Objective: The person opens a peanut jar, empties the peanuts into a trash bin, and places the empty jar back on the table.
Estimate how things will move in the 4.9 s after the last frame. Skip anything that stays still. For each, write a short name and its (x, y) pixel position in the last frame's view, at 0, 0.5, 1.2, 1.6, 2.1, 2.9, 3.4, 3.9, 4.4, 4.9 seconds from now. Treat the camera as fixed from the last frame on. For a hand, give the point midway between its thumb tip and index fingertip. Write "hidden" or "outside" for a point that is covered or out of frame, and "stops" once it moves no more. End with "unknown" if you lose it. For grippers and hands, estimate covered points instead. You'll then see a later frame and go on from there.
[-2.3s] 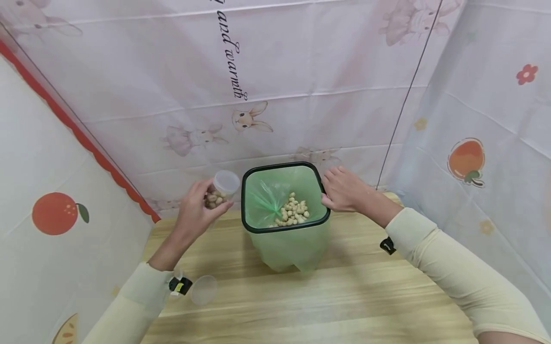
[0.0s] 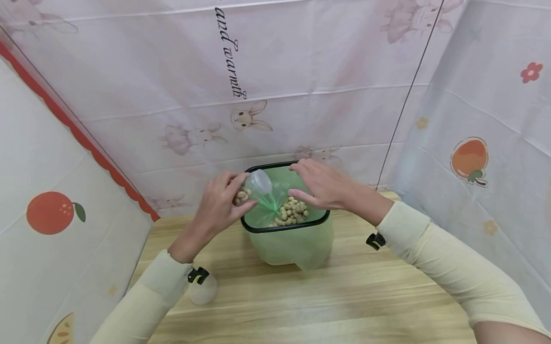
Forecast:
clear plastic peanut jar: (247, 191) (253, 192) (258, 191) stops
translucent round jar lid: (260, 182) (266, 183) (272, 182) (273, 182) (271, 189) (274, 188) stops
left hand: (250, 189) (255, 190) (263, 189) (266, 191) (265, 200) (262, 199) stops
right hand: (286, 180) (275, 179) (265, 178) (268, 179) (263, 189) stops

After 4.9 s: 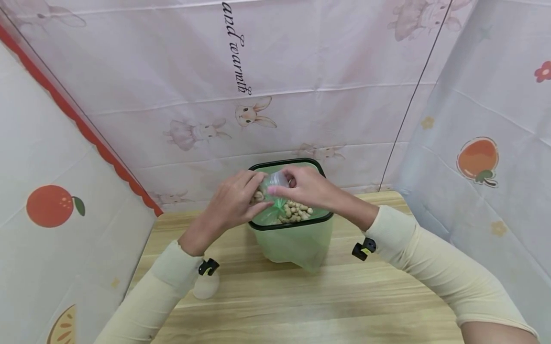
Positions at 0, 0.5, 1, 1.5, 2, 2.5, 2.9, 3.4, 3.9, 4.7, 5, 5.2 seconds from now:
clear plastic peanut jar: (263, 190) (261, 191) (259, 189) (261, 189) (261, 187) (259, 187) (260, 187) (252, 188) (243, 191) stops
translucent round jar lid: (280, 183) (278, 184) (277, 182) (279, 181) (281, 180) (284, 177) (298, 177) (319, 176) (341, 178) (362, 194) (371, 202) (377, 207)
left hand: (267, 192) (265, 192) (263, 190) (265, 190) (264, 188) (262, 188) (263, 187) (254, 187) (245, 188) stops
right hand: (269, 185) (269, 187) (268, 183) (268, 182) (269, 183) (272, 178) (288, 178) (309, 177) (333, 176) (357, 194) (365, 201) (371, 205)

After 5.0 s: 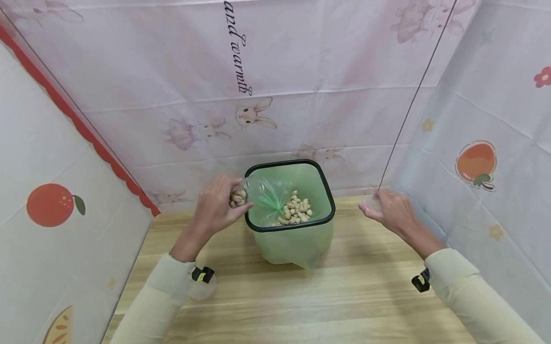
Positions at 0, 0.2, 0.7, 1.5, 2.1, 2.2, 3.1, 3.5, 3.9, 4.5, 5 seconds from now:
translucent round jar lid: (372, 204) (377, 209) (388, 223) (389, 237) (384, 242) stops
right hand: (365, 203) (371, 208) (384, 223) (385, 235) (380, 243) (379, 244) (380, 238) (379, 224) (373, 205) (360, 188) (342, 186)

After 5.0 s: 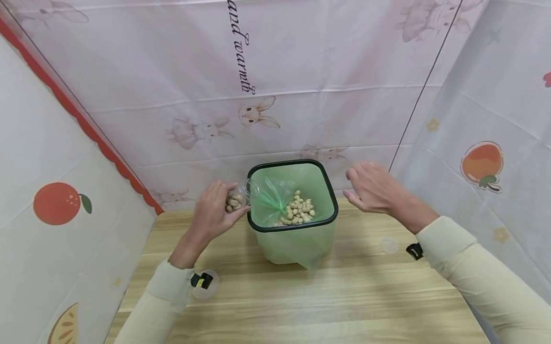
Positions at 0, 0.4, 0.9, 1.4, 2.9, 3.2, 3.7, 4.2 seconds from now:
clear plastic peanut jar: (237, 199) (236, 197) (234, 198) (232, 197) (224, 188) stops
left hand: (240, 197) (240, 196) (238, 198) (239, 196) (240, 185) stops
right hand: (345, 186) (336, 192) stops

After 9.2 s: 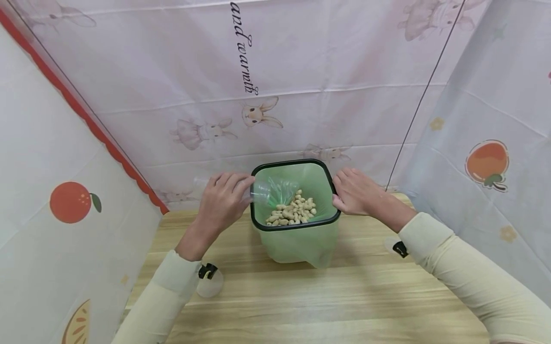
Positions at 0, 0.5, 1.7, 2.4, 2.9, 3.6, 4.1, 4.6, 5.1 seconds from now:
clear plastic peanut jar: (234, 188) (235, 186) (253, 176) (261, 173) (270, 172) (283, 172) (291, 173) (296, 174) (303, 174)
left hand: (248, 186) (247, 184) (253, 166) (262, 166) (274, 169) (282, 173) (289, 174) (293, 176) (295, 174)
right hand: (335, 192) (334, 192) (324, 180) (318, 177) (312, 176) (300, 178) (296, 180) (299, 181) (304, 178)

